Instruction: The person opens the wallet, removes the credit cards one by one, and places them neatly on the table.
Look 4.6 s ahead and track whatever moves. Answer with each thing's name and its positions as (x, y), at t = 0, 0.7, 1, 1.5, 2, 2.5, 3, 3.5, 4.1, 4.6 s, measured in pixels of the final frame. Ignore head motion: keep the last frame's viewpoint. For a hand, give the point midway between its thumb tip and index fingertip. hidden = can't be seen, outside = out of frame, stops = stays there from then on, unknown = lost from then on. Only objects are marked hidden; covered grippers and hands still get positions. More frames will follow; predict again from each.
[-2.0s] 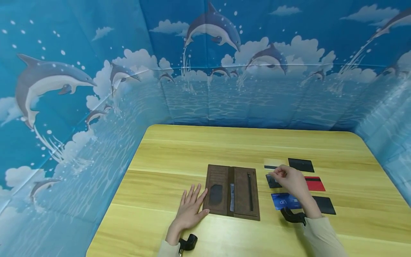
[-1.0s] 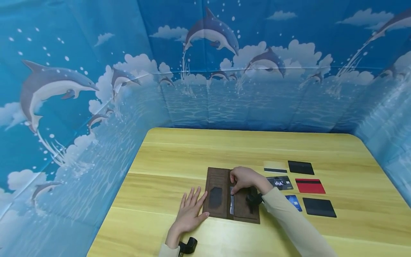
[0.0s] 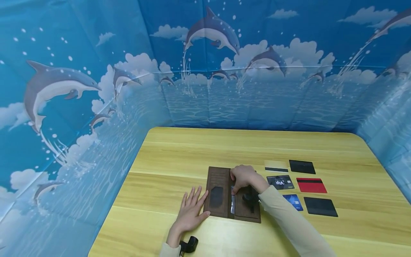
black VIP card: (233, 196) (233, 195) (233, 195) (233, 196) (233, 196) (232, 195) (229, 192) (228, 191) (227, 189) (226, 188)
right hand: (240, 188) (240, 192) (239, 191) (239, 190) (238, 188) (237, 186) (236, 182) (234, 179) stops

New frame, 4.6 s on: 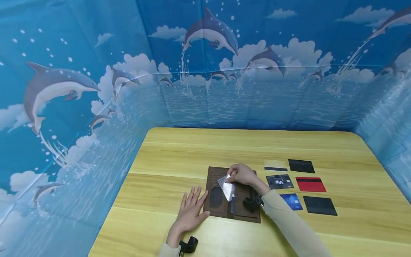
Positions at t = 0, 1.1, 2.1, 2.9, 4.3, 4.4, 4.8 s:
black VIP card: (226, 188) (239, 179) (282, 198) (288, 224) (288, 225) (287, 225) (283, 227)
right hand: (233, 178) (247, 170) (296, 193) (303, 218) (307, 222) (307, 222) (300, 205)

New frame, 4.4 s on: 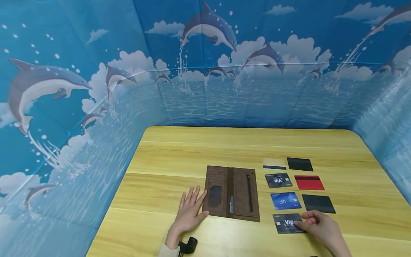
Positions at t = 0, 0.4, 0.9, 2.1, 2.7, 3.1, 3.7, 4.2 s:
right hand: (306, 219) (300, 203) (262, 188) (237, 205) (237, 206) (235, 202) (239, 204) (238, 200)

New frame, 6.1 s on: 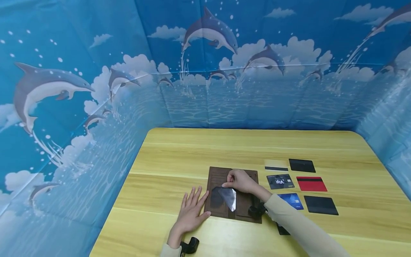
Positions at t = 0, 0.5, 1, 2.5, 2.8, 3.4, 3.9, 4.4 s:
plain black card: (229, 198) (228, 199) (227, 197) (235, 181) (245, 178) (286, 181) (315, 196) (325, 213)
right hand: (232, 185) (233, 184) (232, 186) (249, 174) (262, 173) (308, 181) (334, 197) (344, 214)

